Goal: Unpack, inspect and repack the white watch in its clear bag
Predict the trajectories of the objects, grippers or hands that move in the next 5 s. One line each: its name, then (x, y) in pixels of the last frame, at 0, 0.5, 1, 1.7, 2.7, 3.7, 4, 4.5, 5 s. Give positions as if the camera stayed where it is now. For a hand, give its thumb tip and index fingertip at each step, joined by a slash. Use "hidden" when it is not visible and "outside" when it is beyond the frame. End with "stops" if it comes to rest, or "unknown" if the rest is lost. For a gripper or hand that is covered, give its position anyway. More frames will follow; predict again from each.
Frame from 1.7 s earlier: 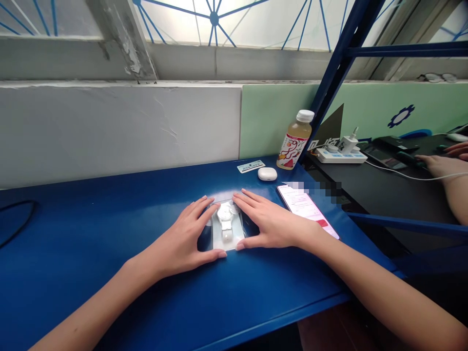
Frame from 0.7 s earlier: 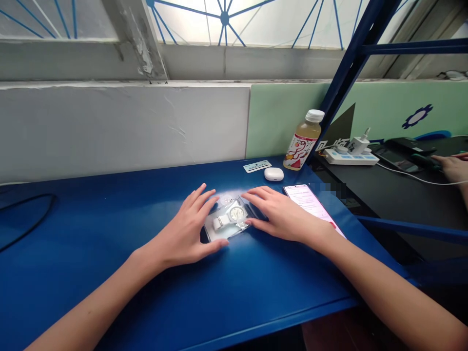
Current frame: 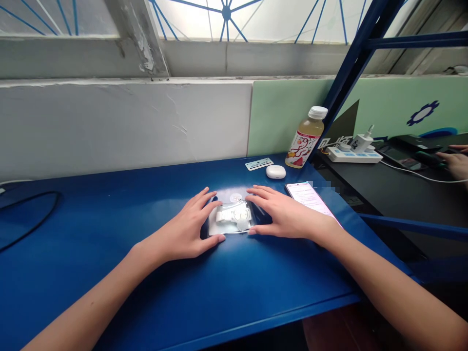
left hand: (224, 238)/(223, 206) (227, 237)/(224, 206) (228, 239)/(224, 207) (225, 230)/(227, 204) (228, 231)/(230, 200) (215, 239)/(214, 202) (214, 239)/(213, 204) (231, 233)/(230, 203) (231, 233)/(231, 206)
right hand: (251, 235)/(244, 200) (250, 235)/(244, 201) (250, 235)/(241, 202) (252, 233)/(240, 213) (248, 206)/(240, 200) (247, 227)/(242, 204) (247, 229)/(242, 203) (238, 222)/(235, 208) (251, 218)/(231, 209)

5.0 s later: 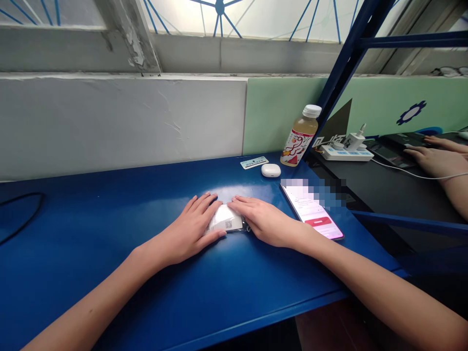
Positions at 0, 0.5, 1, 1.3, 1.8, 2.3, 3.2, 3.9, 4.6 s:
white wristwatch: hidden hidden hidden hidden hidden (240, 212) (238, 211) (251, 183) (239, 196)
clear plastic bag with white card: (225, 217) (225, 218) (223, 218) (222, 216) (222, 215) (221, 214) (219, 216) (205, 211) (223, 214)
left hand: (225, 233)/(226, 205) (224, 232)/(225, 204) (221, 232)/(221, 207) (224, 231)/(222, 206) (225, 230)/(222, 207) (219, 228)/(216, 202) (221, 234)/(218, 207) (206, 227)/(201, 203) (213, 208)/(207, 176)
right hand: (246, 217)/(226, 208) (246, 214)/(227, 206) (244, 216)/(241, 221) (242, 218)/(235, 211) (239, 221)/(237, 217) (250, 219)/(247, 211) (239, 221)/(236, 214) (259, 185)/(255, 184) (245, 200)/(240, 199)

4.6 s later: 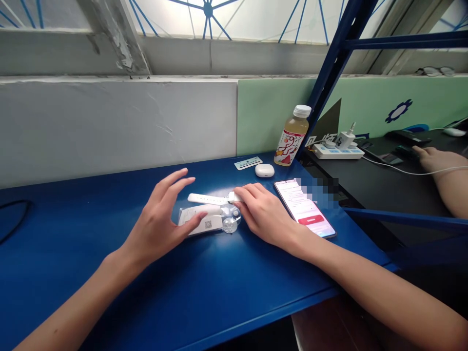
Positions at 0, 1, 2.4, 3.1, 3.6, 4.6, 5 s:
white wristwatch: (231, 198) (190, 168) (201, 180) (203, 177) (203, 182) stops
left hand: (205, 211)/(197, 179) (201, 200)/(218, 216) (212, 208)/(227, 218) (213, 205)/(221, 212) (214, 207)/(227, 212) (215, 212)/(232, 216) (214, 213)/(231, 213)
right hand: (238, 202)/(233, 201) (187, 159)/(166, 164) (195, 169)/(175, 174) (207, 160)/(184, 167) (191, 161)/(189, 171) (192, 177)/(180, 176) (195, 172)/(179, 176)

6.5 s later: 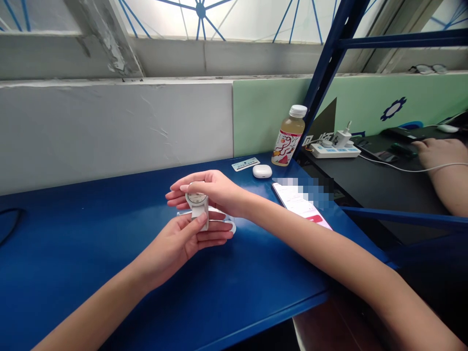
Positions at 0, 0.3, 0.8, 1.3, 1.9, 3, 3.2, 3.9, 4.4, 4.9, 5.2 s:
white wristwatch: (197, 201) (197, 200) (197, 197) (188, 187) (225, 210) (224, 212) (224, 217) (222, 219) (221, 218) hidden hidden
clear plastic bag with white card: (214, 216) (214, 216) (214, 216) (214, 216) (208, 224) (209, 218) (212, 221) (214, 224) (216, 221) (214, 226) (216, 227)
left hand: (213, 212)/(228, 217) (213, 210)/(227, 219) (213, 208)/(227, 217) (192, 197)/(203, 197) (217, 238)/(210, 196) (204, 231)/(208, 208) (210, 232)/(212, 209) (217, 234)/(218, 213) (216, 233)/(218, 213) (219, 238)/(222, 216) (221, 241)/(218, 213)
right hand: (179, 189)/(172, 190) (174, 180)/(165, 187) (178, 176)/(167, 184) (181, 168)/(170, 181) (234, 219)/(218, 210) (235, 221)/(224, 215) (236, 221)/(226, 216) (232, 228)/(223, 222) (231, 232)/(219, 207) (230, 231)/(219, 208) (241, 215)/(236, 203)

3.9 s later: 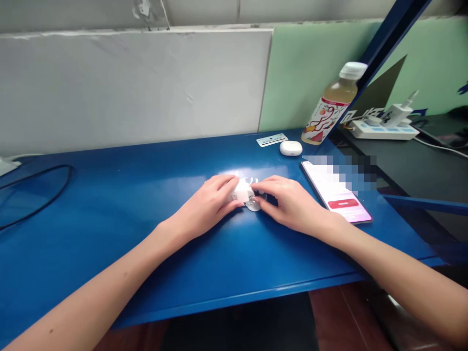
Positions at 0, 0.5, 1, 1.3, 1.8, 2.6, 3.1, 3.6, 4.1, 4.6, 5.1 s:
white wristwatch: (247, 189) (248, 187) hidden hidden hidden hidden hidden hidden (251, 176) (242, 194) (244, 188)
clear plastic bag with white card: (240, 193) (243, 190) (241, 193) (242, 196) (240, 198) (235, 198) (234, 198) (241, 197) (242, 182) (241, 207) (242, 195)
left hand: (243, 203)/(243, 183) (241, 202)/(243, 183) (245, 206)/(247, 187) (246, 210)/(243, 184) (248, 211)/(242, 184) (243, 211)/(242, 183) (243, 211)/(241, 185) (245, 211)/(242, 183) (232, 185)/(237, 178) (219, 179)/(219, 181) (213, 183)/(216, 188)
right hand: (257, 198)/(248, 193) (257, 202)/(246, 176) (257, 201)/(247, 178) (268, 187)/(262, 175) (255, 199)/(246, 189) (252, 203)/(241, 194) (250, 210)/(237, 201) (261, 189)/(245, 183) (266, 169)/(263, 173) (262, 176)/(256, 175) (250, 219)/(238, 183)

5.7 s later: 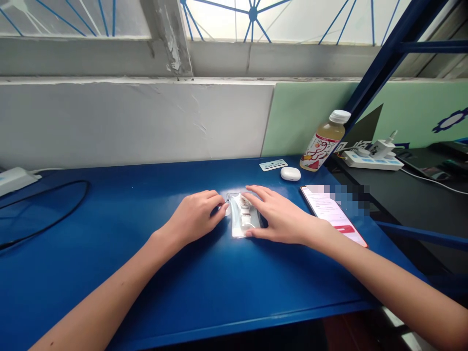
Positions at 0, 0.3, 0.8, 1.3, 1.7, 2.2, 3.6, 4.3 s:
white wristwatch: (245, 207) (245, 206) (244, 207) (248, 213) (252, 217) (252, 215) (244, 203) hidden
clear plastic bag with white card: (244, 215) (245, 215) (245, 217) (240, 219) (243, 217) (243, 216) (243, 204) (248, 216)
left hand: (227, 206)/(224, 210) (242, 243)/(238, 196) (243, 245)/(236, 199) (225, 224)/(229, 197) (236, 243)/(238, 204) (235, 237)/(233, 206) (230, 212)/(233, 209) (233, 238)/(236, 200)
right hand: (248, 234)/(241, 198) (249, 239)/(247, 192) (256, 239)/(249, 191) (262, 219)/(253, 198) (264, 230)/(254, 200) (263, 232)/(255, 204) (265, 206)/(256, 204) (263, 209)/(261, 198)

